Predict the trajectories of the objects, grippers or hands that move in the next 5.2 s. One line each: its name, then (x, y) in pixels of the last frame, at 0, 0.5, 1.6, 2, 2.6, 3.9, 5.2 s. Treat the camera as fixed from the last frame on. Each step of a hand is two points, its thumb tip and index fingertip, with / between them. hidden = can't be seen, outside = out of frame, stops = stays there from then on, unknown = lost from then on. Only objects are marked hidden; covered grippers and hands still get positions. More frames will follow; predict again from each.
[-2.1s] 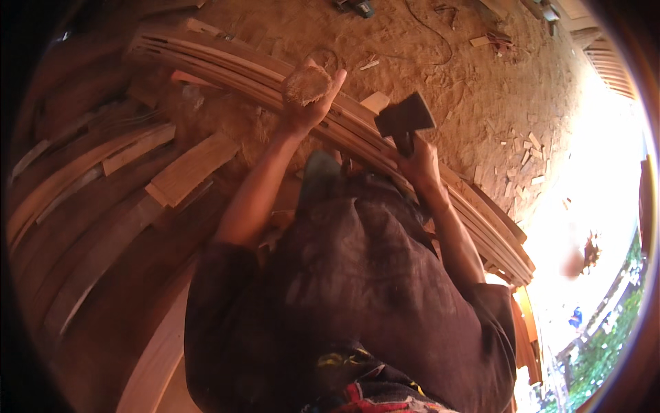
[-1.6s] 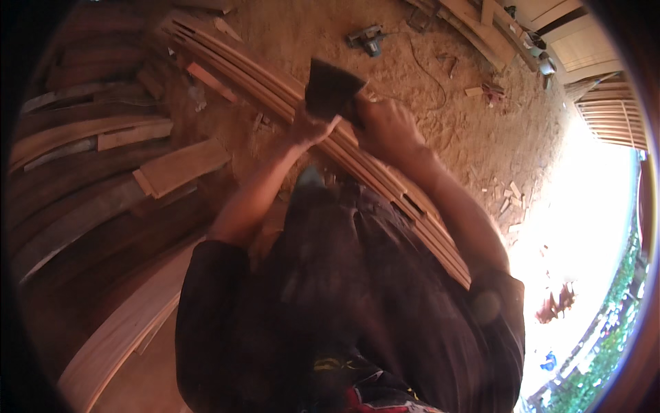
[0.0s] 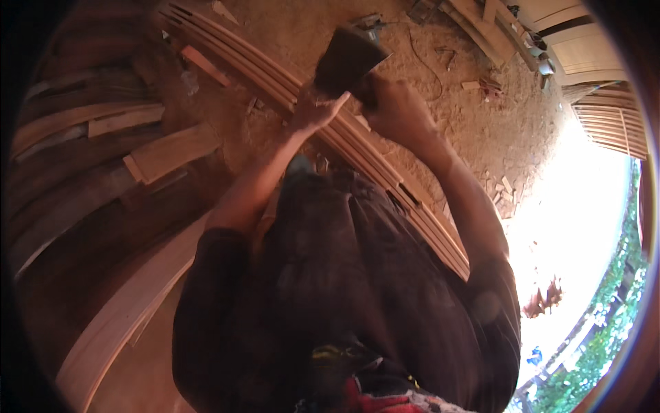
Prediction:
axe with dark handle: (351, 67) (436, 95) (354, 86) (436, 104) (429, 158) (471, 16) (387, 145)
chisel with frayed wooden handle: (320, 93) (292, 77) (322, 101) (307, 75) (281, 59) (294, 86) (285, 90)
left hand: (349, 95)/(342, 85) (330, 76)/(315, 81) (354, 101)/(350, 84) (338, 70)/(327, 84) (325, 53)/(305, 75) (320, 85)/(313, 89) (319, 84)/(305, 88)
right hand: (365, 96)/(365, 84) (404, 116)/(420, 113) (365, 114)/(365, 107) (400, 125)/(418, 118) (401, 176)/(412, 175) (323, 60)/(332, 29) (369, 170)/(384, 154)

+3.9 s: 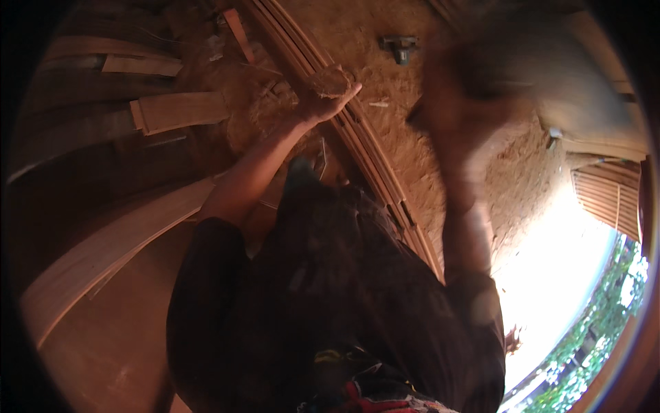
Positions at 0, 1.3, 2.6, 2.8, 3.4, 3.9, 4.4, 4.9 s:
axe with dark handle: (526, 77) (396, 164) (398, 161) (405, 159) (434, 158) (429, 156) (465, 77) (424, 74)
chisel with frayed wooden handle: (331, 82) (323, 82) (334, 70) (334, 68) (337, 68) (342, 74) (341, 80) (338, 90)
left hand: (356, 89)/(347, 91) (357, 87)/(342, 87) (380, 77)/(347, 88) (375, 76)/(347, 87) (378, 80)/(356, 83) (382, 85)/(360, 88) (375, 90)/(361, 87) (366, 103)/(366, 89)
right hand: (389, 66)/(405, 43) (374, 183)/(391, 172) (374, 181)/(391, 170) (379, 179)/(397, 173) (400, 165)/(413, 173) (395, 165)/(411, 177) (395, 88)/(407, 81) (376, 103)/(387, 93)

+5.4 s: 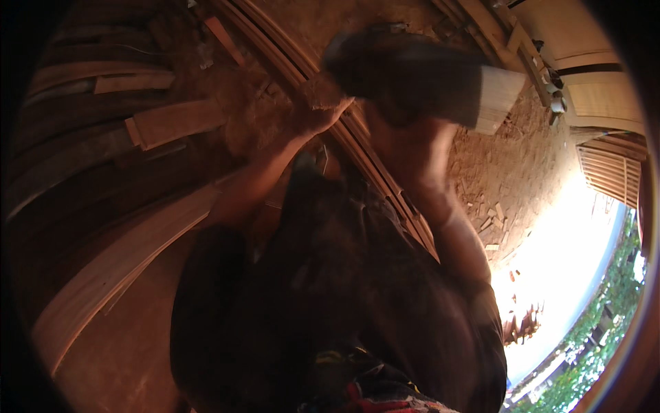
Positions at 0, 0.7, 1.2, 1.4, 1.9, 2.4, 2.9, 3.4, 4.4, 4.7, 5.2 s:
axe with dark handle: (418, 83) (413, 107) (417, 74) (354, 72) (359, 53) (446, 187) (427, 225) (424, 222) (435, 234) (437, 235) (463, 153)
chisel with frayed wooden handle: (322, 93) (314, 52) (307, 84) (312, 92) (320, 87) (299, 79) (293, 86) (294, 77) (301, 72) (304, 79) (319, 74)
left hand: (352, 99)/(346, 93) (358, 53)/(336, 72) (343, 79)/(327, 80) (340, 89)/(325, 75) (340, 84)/(331, 79) (337, 88)/(326, 86) (324, 90)/(307, 94) (332, 78)/(307, 82) (342, 68)/(325, 77) (346, 76)/(327, 86) (362, 76)/(335, 88)
right hand: (363, 111)/(371, 107) (390, 138)/(404, 130) (390, 108)/(407, 106) (342, 105)/(357, 99) (344, 95)/(361, 93) (417, 205)/(426, 204) (402, 224)/(409, 227) (399, 222)/(406, 222) (411, 233)/(413, 236) (411, 234)/(415, 230) (425, 161)/(437, 168)

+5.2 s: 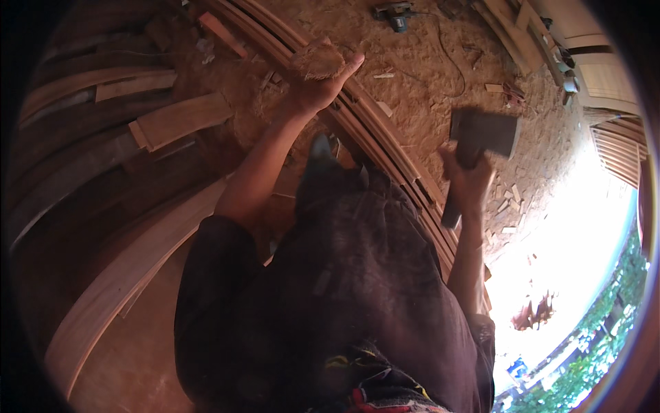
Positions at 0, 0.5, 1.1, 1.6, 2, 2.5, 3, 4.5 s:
axe with dark handle: (480, 139) (377, 30) (458, 28) (417, 76) (570, 82) outside (456, 137) hidden
chisel with frayed wooden handle: (319, 61) (315, 70) (325, 81) (285, 54) (328, 88) (326, 85) (333, 82) outside
left hand: (365, 60)/(338, 75) (349, 74)/(343, 66) (358, 78)/(348, 76) (321, 49)/(315, 63) (364, 87)/(348, 80) (357, 82)/(343, 75) (365, 80)/(358, 76) outside
right hand: (439, 148)/(453, 155) (376, 73)/(386, 62) (404, 73)/(420, 74) (402, 118)/(417, 101) (410, 86)/(429, 74) (378, 28)/(400, 17) (436, 164)/(446, 148) unknown

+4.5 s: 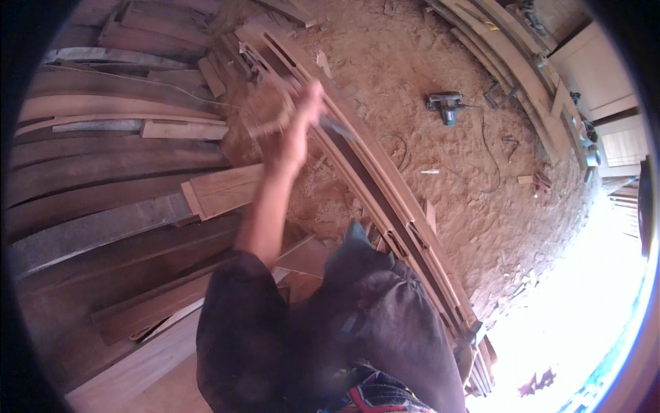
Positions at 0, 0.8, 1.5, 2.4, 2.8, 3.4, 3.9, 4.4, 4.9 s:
axe with dark handle: hidden (474, 329) (473, 332) (427, 379) (423, 344) (436, 343) (441, 351) (481, 396) (555, 373)
chisel with frayed wooden handle: (270, 109) (265, 39) (284, 57) stops
left hand: (314, 85)/(312, 95) (290, 29)/(274, 42) (285, 101)/(265, 106) (335, 140)/(325, 122) (408, 233)/(410, 212) (409, 272)/(410, 260) (434, 288)/(436, 283) (465, 353)/(475, 343) (530, 303)/(522, 293)

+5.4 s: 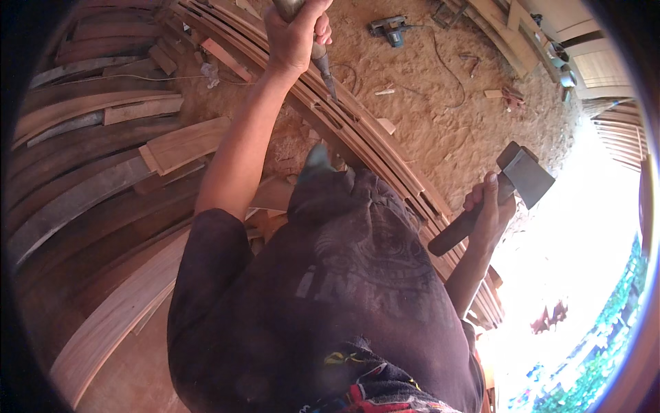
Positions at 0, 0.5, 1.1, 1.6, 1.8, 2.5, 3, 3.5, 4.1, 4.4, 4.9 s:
axe with dark handle: (516, 181) (507, 178) (513, 151) (530, 145) (527, 148) (573, 144) (479, 22) (429, 22) (420, 42) (456, 140) (446, 190)
chisel with pale round wooden handle: (299, 21) (334, 19) (356, 16) (371, 18) (371, 18) (383, 20) (389, 30) (365, 52) (345, 43) (334, 38) (303, 18)
left hand: outside/(313, 10) (372, 13)/(355, 29) (387, 33)/(374, 41) (400, 40)/(388, 39) (400, 41)/(388, 40) (401, 42)/(395, 41) (393, 44)/(383, 51) (385, 54)/(383, 54) (370, 57)/(364, 50) (367, 54)/(358, 47) (342, 26)/(326, 39)
right hand: (492, 169)/(486, 179) (472, 172)/(473, 181) (468, 152)/(479, 149) (476, 143)/(490, 140) (475, 147)/(488, 144) (524, 129)/(532, 132) (464, 73)/(478, 52) (431, 84)/(450, 58) (427, 100)/(432, 73) (429, 168)/(441, 166) (422, 205)/(428, 193)

